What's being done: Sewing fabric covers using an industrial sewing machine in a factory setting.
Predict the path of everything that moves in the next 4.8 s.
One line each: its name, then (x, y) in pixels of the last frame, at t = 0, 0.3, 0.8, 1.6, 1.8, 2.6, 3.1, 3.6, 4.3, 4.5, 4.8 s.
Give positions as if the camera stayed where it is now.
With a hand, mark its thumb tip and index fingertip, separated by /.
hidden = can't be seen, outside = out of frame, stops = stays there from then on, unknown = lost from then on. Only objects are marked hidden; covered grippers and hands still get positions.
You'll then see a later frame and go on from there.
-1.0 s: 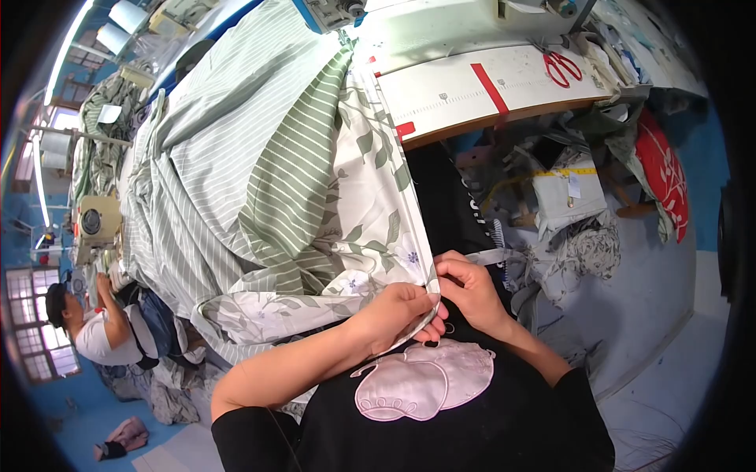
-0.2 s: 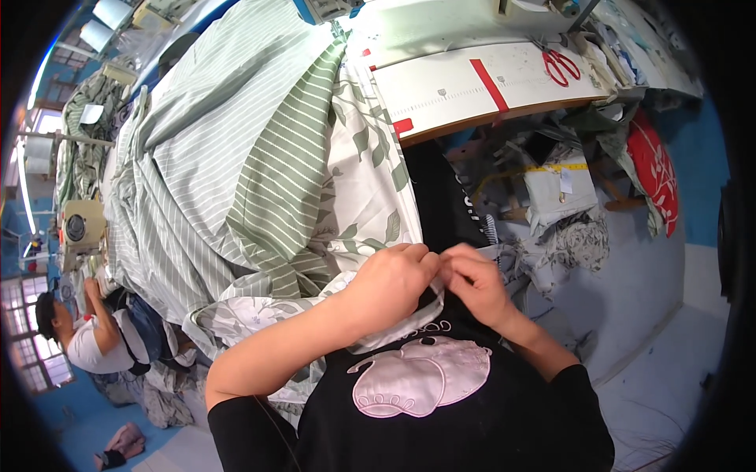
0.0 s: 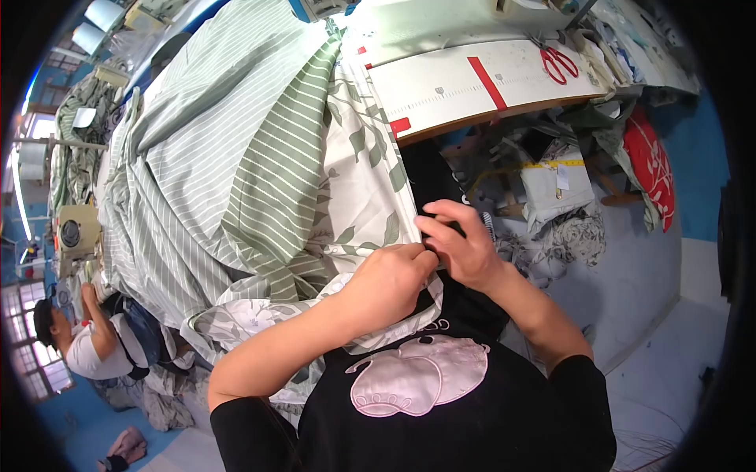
green striped and leaf-print fabric cover: (254, 177) (249, 176) (238, 179) (244, 190) (254, 186) (259, 161) (257, 129) (268, 109) (269, 101) stops
white zipper tape: (417, 234) (421, 237) (418, 236) (422, 242) (419, 228) (423, 252) (425, 268) hidden hidden hidden (397, 188)
left hand: (413, 283)/(423, 272) (380, 223)/(379, 194) (285, 182)/(273, 151) (301, 276)/(299, 265) (405, 284)/(403, 282) (314, 37)/(311, 25) (327, 38)/(324, 30) (319, 3)/(304, 6) outside outside outside
right hand: (432, 238)/(429, 227) (426, 239)/(420, 233) (430, 232)/(420, 232) (428, 236)/(422, 236) (426, 241)/(424, 239) (427, 246)/(420, 242) (431, 254)/(432, 254) (417, 205)/(411, 197) (392, 135)/(387, 128) (390, 119)/(385, 113) (393, 114)/(380, 108)

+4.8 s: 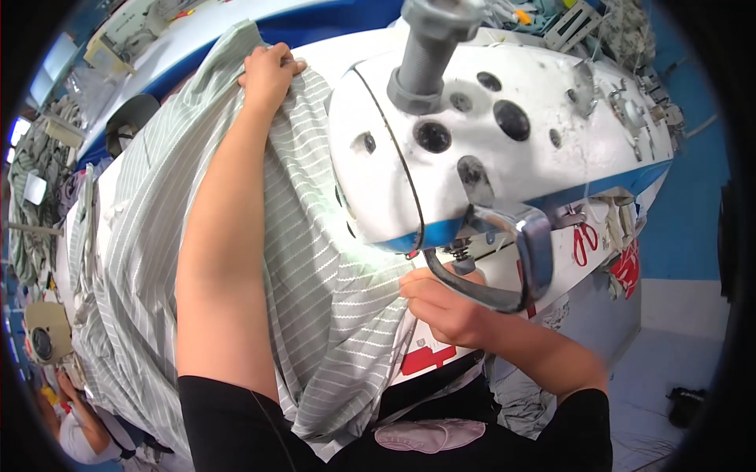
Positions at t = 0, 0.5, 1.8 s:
green striped and leaf-print fabric cover: (272, 254) (274, 338) (255, 299)
white zipper tape: (437, 393) (449, 387) (438, 375)
left hand: (299, 63)/(289, 60) (216, 230)/(192, 209) (104, 270)/(103, 262)
right hand: (430, 307)/(420, 305) (399, 419)/(386, 406) (456, 356)/(448, 337)

